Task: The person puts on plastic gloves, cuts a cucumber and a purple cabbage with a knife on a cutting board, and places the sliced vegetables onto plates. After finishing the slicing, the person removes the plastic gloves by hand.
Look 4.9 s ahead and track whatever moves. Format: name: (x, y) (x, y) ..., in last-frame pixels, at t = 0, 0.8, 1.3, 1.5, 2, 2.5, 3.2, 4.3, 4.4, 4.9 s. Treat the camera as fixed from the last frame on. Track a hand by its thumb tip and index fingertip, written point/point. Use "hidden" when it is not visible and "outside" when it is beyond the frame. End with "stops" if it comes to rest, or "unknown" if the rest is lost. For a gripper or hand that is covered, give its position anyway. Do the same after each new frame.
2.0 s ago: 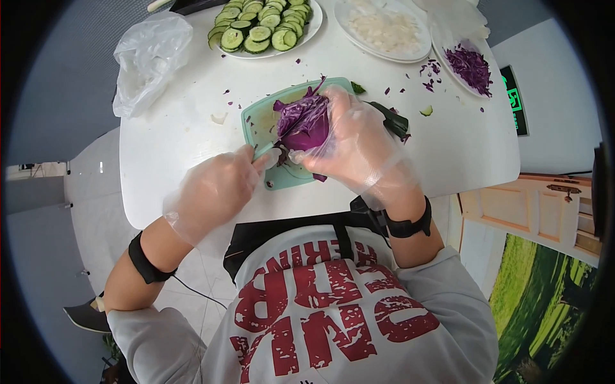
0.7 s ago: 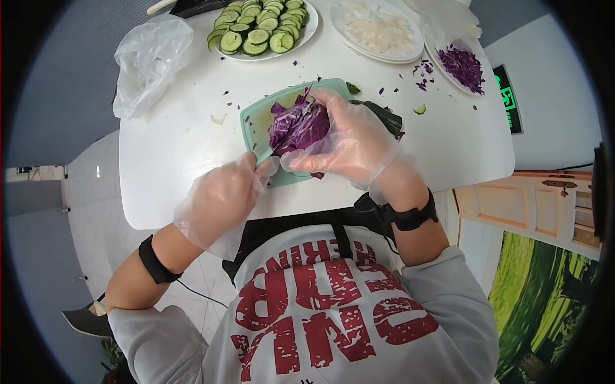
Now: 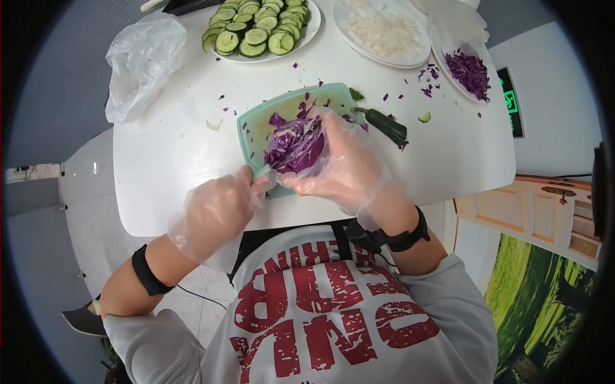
knife with mint green handle: (269, 170) (278, 158) (270, 169) (271, 168) (279, 157) (279, 164) (281, 156) (275, 155) (275, 154) (267, 170)
left hand: (265, 181)/(243, 189) (273, 172)/(248, 191) (257, 187)/(238, 202) (264, 181)/(243, 196) (276, 177)/(252, 191) (268, 190)/(246, 204) (273, 178)/(254, 193) (264, 174)/(245, 187) (262, 172)/(245, 185) (251, 191)/(235, 200)
right hand: (291, 181)/(314, 125) (288, 174)/(315, 127) (288, 173)/(314, 124) (288, 173)/(317, 126) (288, 174)/(320, 131) (289, 175)/(315, 122) (283, 169)/(318, 115) (288, 172)/(315, 119) (288, 172)/(316, 119) (286, 176)/(315, 118)

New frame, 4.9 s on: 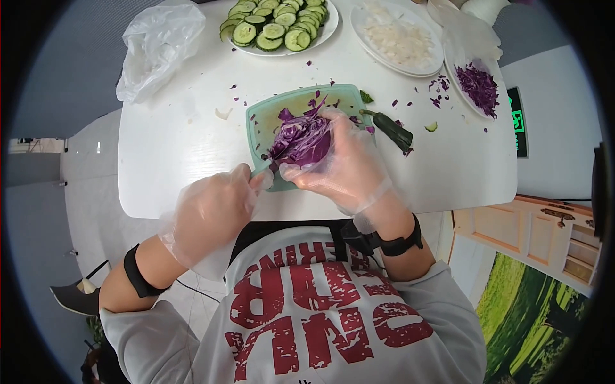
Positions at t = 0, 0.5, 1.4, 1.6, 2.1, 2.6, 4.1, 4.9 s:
knife with mint green handle: (272, 161) (274, 152) (269, 156) (270, 151) (267, 154) (269, 154) (275, 142) (278, 139)
left hand: (254, 181)/(237, 189) (260, 168)/(242, 176) (251, 172)/(235, 178) (255, 167)/(239, 172) (254, 175)/(237, 177) (255, 173)/(238, 176) (263, 159)/(248, 165) (270, 159)/(250, 173)

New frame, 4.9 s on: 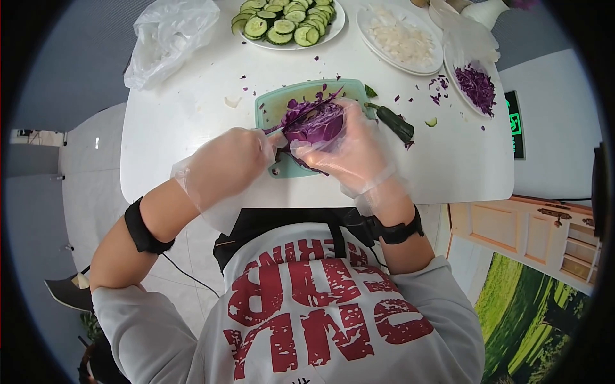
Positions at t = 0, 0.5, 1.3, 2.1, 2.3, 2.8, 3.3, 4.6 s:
knife with mint green handle: (287, 126) (292, 119) (301, 113) (301, 110) (302, 110) (302, 108) (296, 115) (290, 119)
left hand: (279, 143)/(258, 159) (284, 140)/(261, 142) (272, 137)/(281, 120) (279, 127)/(283, 116) (276, 129)/(285, 114) (274, 130)/(284, 112) (259, 142)/(277, 121) (254, 144)/(284, 114)

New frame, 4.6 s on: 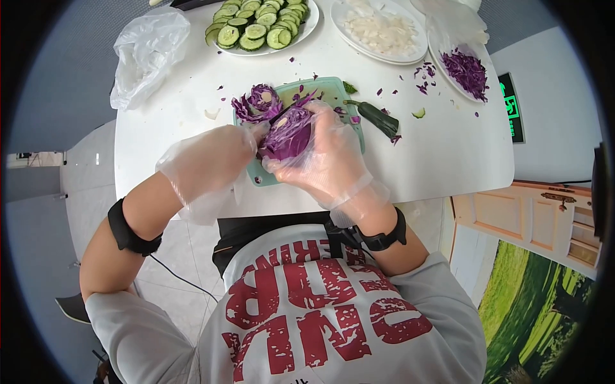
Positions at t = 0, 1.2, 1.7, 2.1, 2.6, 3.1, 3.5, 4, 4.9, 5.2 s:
knife with mint green handle: (267, 126) (254, 142) (243, 149) (239, 152) (231, 146) (255, 141) (253, 141) (239, 137) (253, 148) (258, 146)
left hand: (233, 155)/(260, 122) (240, 169)/(238, 161) (221, 181)/(225, 164) (217, 187)/(204, 189) (216, 171)/(205, 183) (246, 154)/(230, 175) (244, 158)/(234, 172) (221, 160)/(216, 173) (237, 161)/(203, 178) (238, 165)/(209, 179)

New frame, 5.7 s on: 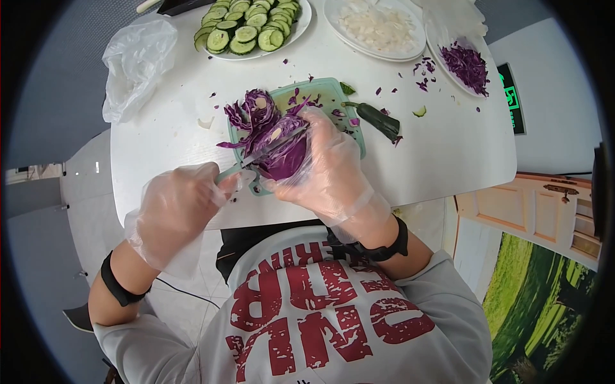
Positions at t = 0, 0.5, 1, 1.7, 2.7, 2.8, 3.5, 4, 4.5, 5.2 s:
knife with mint green handle: (256, 156) (255, 156) (260, 154) (265, 145) (266, 137) (261, 137) (254, 159) (254, 161) (254, 159) (262, 150)
left hand: (233, 177)/(201, 194) (235, 177)/(206, 196) (239, 175)/(210, 193) (249, 163)/(222, 184) (262, 154)/(226, 169) (262, 153)/(228, 161) (232, 178)/(205, 193) (238, 185)/(205, 201) (239, 181)/(208, 196) (241, 176)/(217, 193)

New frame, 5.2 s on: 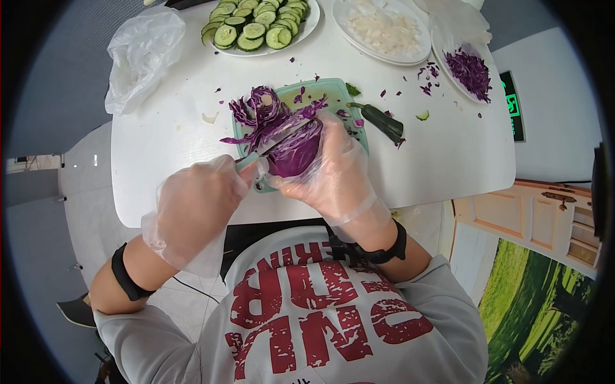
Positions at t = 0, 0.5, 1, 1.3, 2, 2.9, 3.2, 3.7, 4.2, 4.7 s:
knife with mint green handle: (267, 147) (272, 142) (272, 137) (274, 133) (268, 127) (268, 132) (262, 125) (251, 157) (262, 173) (246, 156)
purple cabbage chunk: (294, 148) (290, 152) (288, 153) (289, 151) (285, 151) (284, 153) (288, 148) (292, 146) (296, 145) (311, 146)
left hand: (245, 171)/(220, 188) (259, 164)/(228, 184) (253, 159)/(227, 176) (249, 158)/(237, 153) (253, 143)/(240, 139) (267, 150)/(240, 150) (261, 142)/(233, 148) (229, 184)/(200, 198) (230, 195)/(209, 201) (228, 182)/(203, 193)
right hand: (276, 169)/(317, 113) (279, 175)/(312, 115) (279, 177)/(310, 115) (278, 176)/(310, 115) (278, 178)/(310, 115) (276, 174)/(308, 115) (277, 173)/(310, 116) (276, 173)/(312, 116) (279, 179)/(314, 120) (301, 175)/(325, 110)

